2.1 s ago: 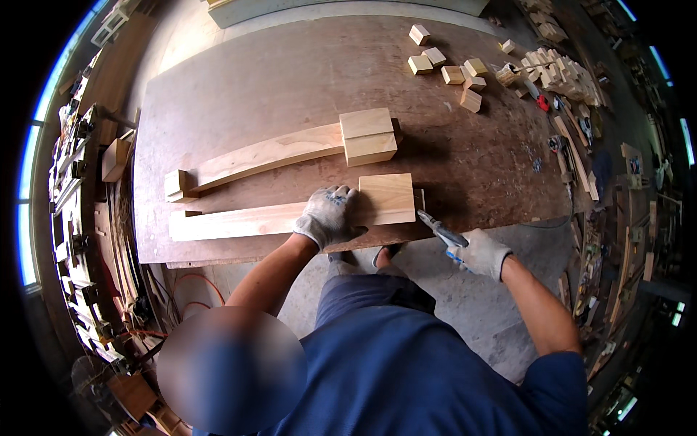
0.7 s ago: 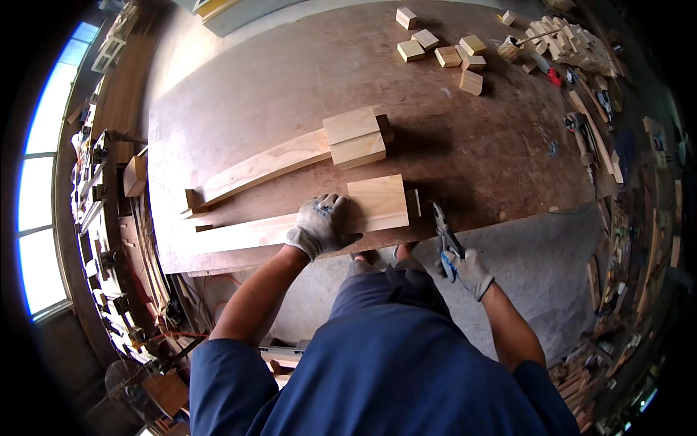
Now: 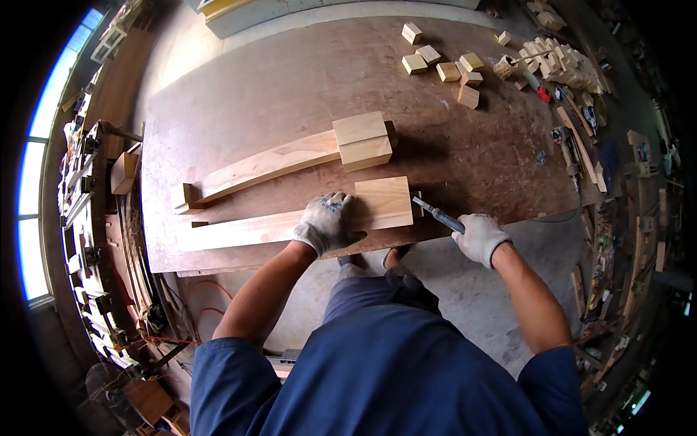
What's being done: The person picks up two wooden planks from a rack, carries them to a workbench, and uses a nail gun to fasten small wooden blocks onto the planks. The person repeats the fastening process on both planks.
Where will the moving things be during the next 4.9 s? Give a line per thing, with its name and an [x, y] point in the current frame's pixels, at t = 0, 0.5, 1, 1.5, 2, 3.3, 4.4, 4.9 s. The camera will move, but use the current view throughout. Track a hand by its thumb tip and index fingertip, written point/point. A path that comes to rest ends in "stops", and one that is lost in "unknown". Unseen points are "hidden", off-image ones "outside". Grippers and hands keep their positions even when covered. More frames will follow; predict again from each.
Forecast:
wooden plank with end blocks: [292, 226] [292, 227] [290, 227] [297, 240] [296, 240] [303, 239] stops
blue-handled pliers: [442, 217] [443, 220] [443, 230] [436, 254] [429, 259] [440, 256] [445, 247] [445, 250]
left hand: [361, 232]/[351, 203] [360, 233]/[350, 204] [358, 234]/[349, 206] [360, 253]/[354, 219] [319, 249]/[315, 219] [349, 252]/[339, 217] stops
right hand: [455, 234]/[463, 231] [449, 237]/[459, 236] [442, 236]/[429, 243] [429, 260]/[429, 266] [424, 269]/[421, 277] [454, 271]/[458, 265] [457, 259]/[469, 256] [451, 258]/[462, 254]

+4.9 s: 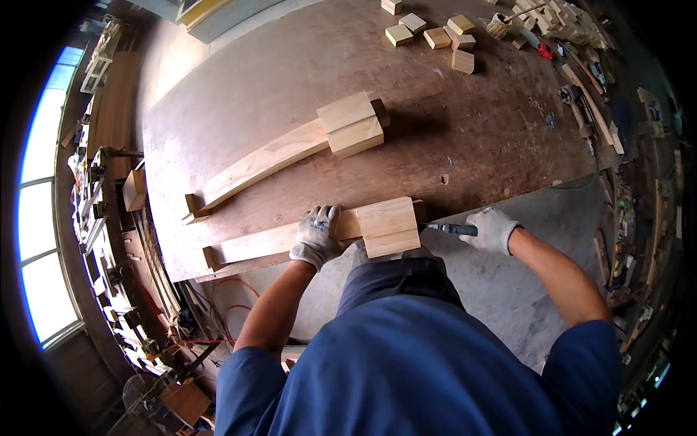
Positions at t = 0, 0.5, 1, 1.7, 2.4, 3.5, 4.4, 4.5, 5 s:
blue-handled pliers: [455, 229] [452, 238] [450, 230] [457, 229] [457, 228] [450, 215] [448, 209] [447, 209] [455, 209]
right hand: [462, 237]/[475, 232] [459, 253]/[466, 248] [469, 244]/[474, 240] [467, 239]/[480, 234] [451, 242]/[452, 251] [466, 228]/[473, 222] [465, 220]/[473, 212] [466, 220]/[472, 213] [469, 218]/[480, 208]

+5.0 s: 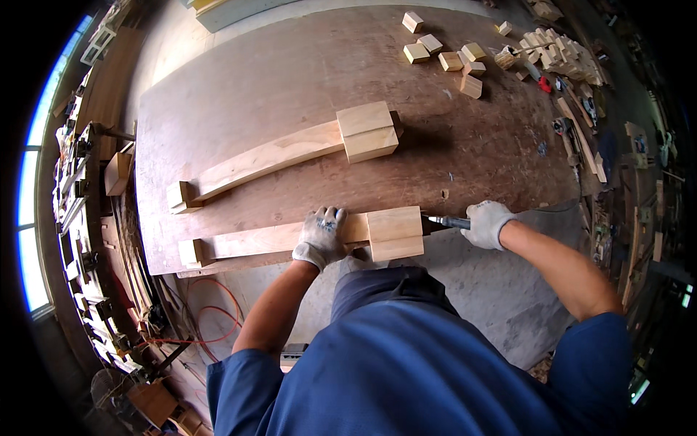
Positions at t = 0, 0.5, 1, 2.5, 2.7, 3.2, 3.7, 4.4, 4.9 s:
wooden plank with end blocks: [303, 235] [306, 237] [305, 234] [231, 213] [282, 230] [297, 229] [308, 220] [299, 227] [302, 229]
blue-handled pliers: [453, 222] [446, 236] [452, 228] [451, 237] [450, 238] [454, 241] [460, 241] [440, 250] [445, 237]
left hand: [359, 245]/[343, 213] [354, 247]/[340, 214] [355, 244]/[343, 212] [211, 202]/[206, 190] [228, 218]/[237, 211] [262, 221]/[265, 230] [352, 238]/[335, 206] [360, 237]/[350, 207] [365, 234]/[353, 192]
right hand: [466, 231]/[476, 224] [446, 246]/[448, 242] [446, 237]/[447, 245] [444, 245]/[442, 250] [442, 246]/[441, 250] [444, 247]/[443, 252] [448, 257]/[450, 259] [442, 269]/[445, 266] [448, 256]/[453, 252]

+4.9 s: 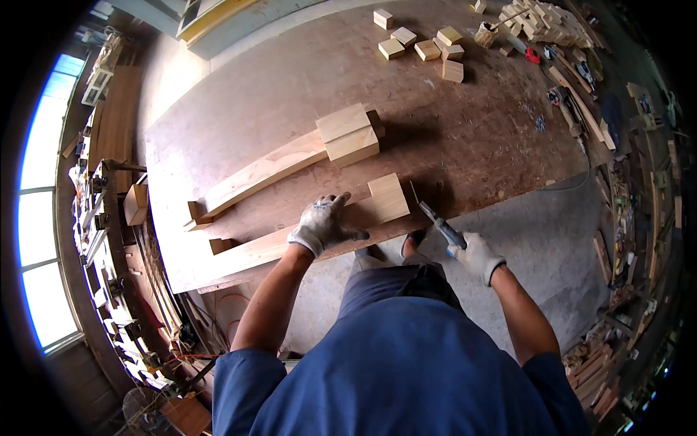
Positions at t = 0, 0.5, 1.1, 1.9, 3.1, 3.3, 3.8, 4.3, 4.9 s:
blue-handled pliers: [445, 229] [438, 204] [437, 199] [437, 192] [438, 199] [440, 195] [438, 191] [437, 191] [440, 199]
right hand: [450, 248]/[455, 244] [450, 222]/[457, 216] [455, 216]/[461, 212] [459, 201]/[464, 197] [452, 211]/[461, 209] [460, 205]/[466, 202] [462, 199]/[470, 195] [458, 199]/[469, 195] [451, 209]/[463, 205]

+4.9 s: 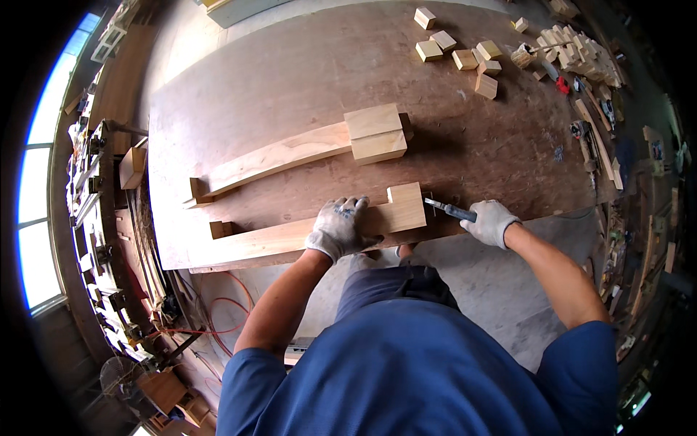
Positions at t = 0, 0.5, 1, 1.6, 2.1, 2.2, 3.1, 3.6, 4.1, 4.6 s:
blue-handled pliers: [454, 211] [453, 228] [457, 231] [455, 220] [443, 214] [441, 214] [454, 215] [455, 221] [459, 235] [470, 240]
left hand: [377, 237]/[364, 198] [374, 237]/[362, 199] [377, 236]/[363, 198] [378, 237]/[364, 198] [379, 236]/[366, 199] [379, 236]/[366, 199] [378, 236]/[364, 198] [376, 237]/[363, 198] [375, 236]/[362, 196] [321, 247]/[313, 204]
right hand: [464, 223]/[475, 221] [448, 239]/[448, 246] [466, 250]/[474, 248] [472, 235]/[480, 231] [468, 226]/[472, 219] [466, 225]/[470, 217] [473, 227]/[480, 222] [464, 233]/[470, 230] [454, 237]/[452, 245] [461, 243]/[459, 249]

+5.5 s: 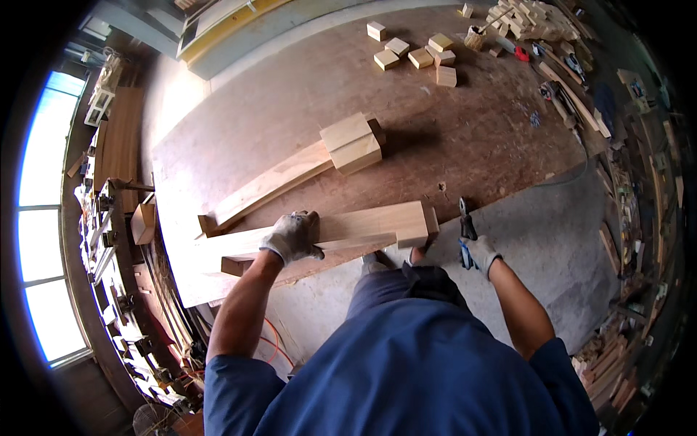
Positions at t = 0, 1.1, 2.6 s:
blue-handled pliers: [467, 229] [454, 232] [456, 218]
left hand: [320, 255]/[314, 222] [365, 240]/[360, 207] [366, 239]/[359, 206]
right hand: [459, 238]/[460, 246] [462, 250]/[470, 248] [474, 227]/[474, 234]

